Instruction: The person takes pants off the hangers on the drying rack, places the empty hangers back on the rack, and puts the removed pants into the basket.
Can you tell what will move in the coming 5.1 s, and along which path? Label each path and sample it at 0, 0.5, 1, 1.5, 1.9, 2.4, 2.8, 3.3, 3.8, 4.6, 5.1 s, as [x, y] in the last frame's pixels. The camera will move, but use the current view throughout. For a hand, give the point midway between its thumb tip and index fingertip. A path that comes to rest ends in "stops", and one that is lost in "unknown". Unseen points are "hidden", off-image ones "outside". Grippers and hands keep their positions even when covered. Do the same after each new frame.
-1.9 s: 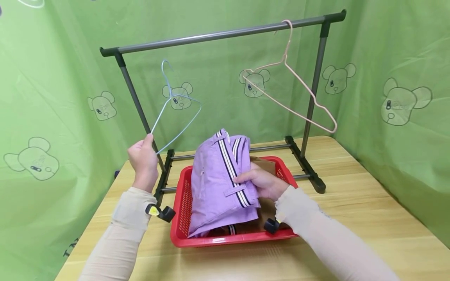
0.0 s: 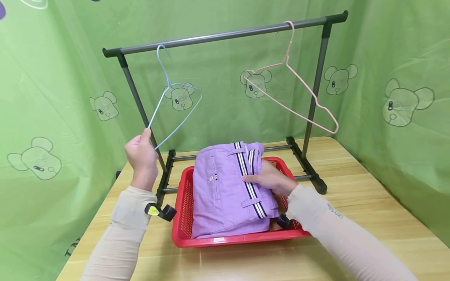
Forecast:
light blue wire hanger: [174, 101] [173, 96] [172, 91] [173, 88] [173, 87] [177, 95] [170, 95] [169, 96] stops
left hand: [161, 137] [161, 135] [159, 132] [159, 128] [161, 125] [168, 127] [172, 128] [168, 124] [165, 130] [170, 136] [171, 142]
right hand: [254, 172] [256, 173] [255, 175] [256, 176] [256, 176] [257, 179] [258, 182] [262, 188] [263, 190] [266, 199] [265, 191]

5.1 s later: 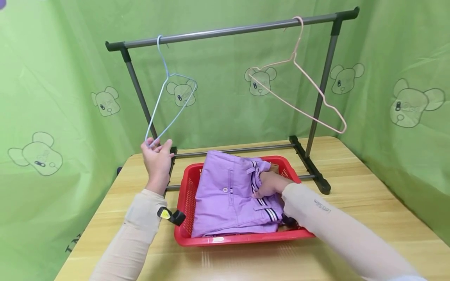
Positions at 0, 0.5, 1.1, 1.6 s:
left hand: [174, 139] [180, 146] [183, 148] [198, 156]
right hand: [268, 190] [271, 184] [248, 176] [248, 180]

